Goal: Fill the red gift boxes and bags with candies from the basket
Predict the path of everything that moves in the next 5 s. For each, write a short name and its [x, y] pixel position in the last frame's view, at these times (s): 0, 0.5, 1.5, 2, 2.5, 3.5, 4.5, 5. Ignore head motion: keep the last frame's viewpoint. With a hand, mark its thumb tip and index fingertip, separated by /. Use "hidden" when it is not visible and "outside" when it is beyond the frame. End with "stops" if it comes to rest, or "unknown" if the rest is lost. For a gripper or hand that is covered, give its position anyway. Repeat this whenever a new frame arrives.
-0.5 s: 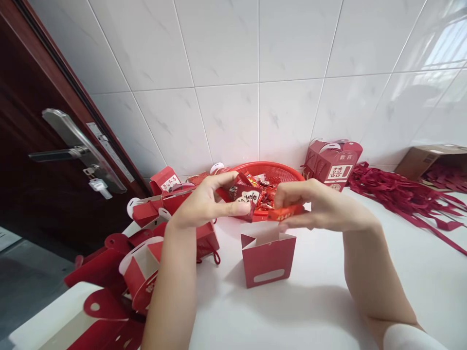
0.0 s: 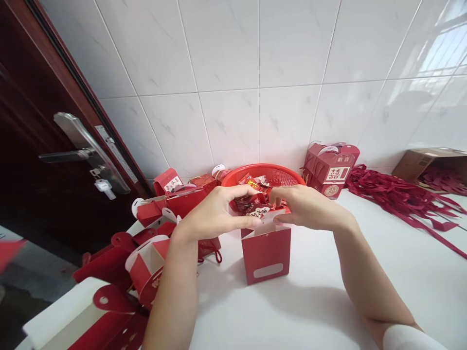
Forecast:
red gift bag with oval window: [266, 253] [267, 244] [265, 232] stops
bunch of small red wrapped candies: hidden hidden hidden hidden hidden [279, 174] [272, 195] [271, 190]
left hand: [264, 223]/[265, 204] [271, 216]/[267, 212] [258, 212]/[266, 211] [260, 211]/[268, 210] [257, 196]/[262, 194] [254, 209]/[256, 212] [263, 213]/[261, 212] [264, 216]/[264, 214]
right hand: [277, 216]/[275, 210] [282, 211]/[285, 216] [278, 204]/[281, 207] [279, 207]/[273, 205] [267, 202]/[265, 199] [269, 186]/[271, 183] [278, 205]/[273, 201] unknown

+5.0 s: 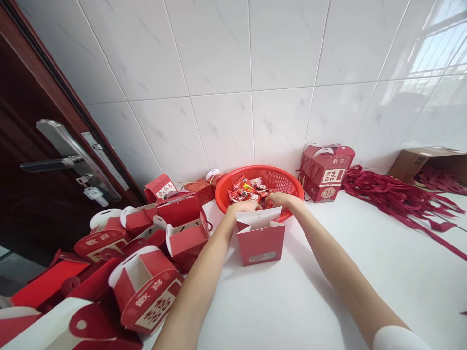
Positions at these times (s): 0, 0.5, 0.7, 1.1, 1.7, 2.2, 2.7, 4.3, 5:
bunch of small red wrapped candies: [266, 194] [265, 189] [265, 184] [260, 184] [269, 181] stops
left hand: [259, 222]/[259, 220] [260, 215]/[260, 215] [259, 201]/[260, 203] [250, 184]/[253, 186] [244, 208]/[244, 204] [251, 215]/[247, 212] [248, 207]/[250, 207] unknown

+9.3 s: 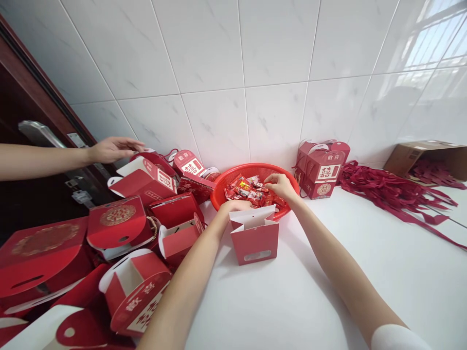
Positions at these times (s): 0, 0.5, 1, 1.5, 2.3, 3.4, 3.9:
bunch of small red wrapped candies: [263, 184] [263, 183] [264, 182] [266, 180] [261, 181] [257, 182] [252, 176]
left hand: [249, 221]/[248, 221] [260, 216]/[257, 216] [268, 209]/[264, 211] unknown

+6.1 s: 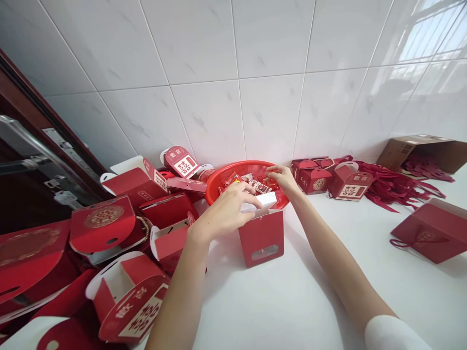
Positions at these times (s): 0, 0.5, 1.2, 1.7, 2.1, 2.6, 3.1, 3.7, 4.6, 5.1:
red gift bag with oval window: [261, 234] [259, 238] [248, 217] [325, 200] [361, 198] [368, 198] stops
red gift box with white flaps and cord handles: [173, 245] [173, 245] [173, 245] [173, 245] [173, 245] [174, 252] [219, 267] [267, 265] [262, 253] [265, 260]
left hand: [256, 213]/[265, 214] [256, 217]/[263, 202] [243, 187]/[248, 186] [249, 195]/[255, 190] [234, 193]/[239, 188] [198, 215]/[202, 206] [223, 247]/[238, 253] [269, 271]/[263, 292] [259, 277]/[255, 228] [253, 273]/[259, 227]
right hand: [267, 175]/[267, 171] [262, 169]/[261, 171] [256, 185]/[266, 203] [330, 176]/[333, 178] [354, 176]/[355, 180] [257, 202]/[250, 197] [246, 219]/[236, 217] [267, 241]/[251, 247] [291, 254]/[268, 229] [285, 269]/[281, 243]

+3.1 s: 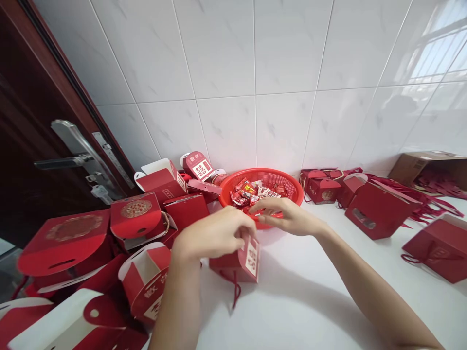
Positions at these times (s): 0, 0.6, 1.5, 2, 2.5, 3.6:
red gift box with white flaps and cord handles: [237, 258] [278, 262] [272, 253] [275, 261] [271, 259] [271, 259]
left hand: [240, 241]/[253, 248] [281, 267]/[275, 285] [271, 272]/[266, 229] [265, 269]/[269, 229] [272, 243]/[268, 225] [259, 197]/[260, 194]
right hand: [260, 218]/[250, 216] [278, 241]/[263, 245] [300, 256]/[278, 232] [295, 269]/[290, 246] [287, 235]/[278, 222] [266, 199]/[260, 190]

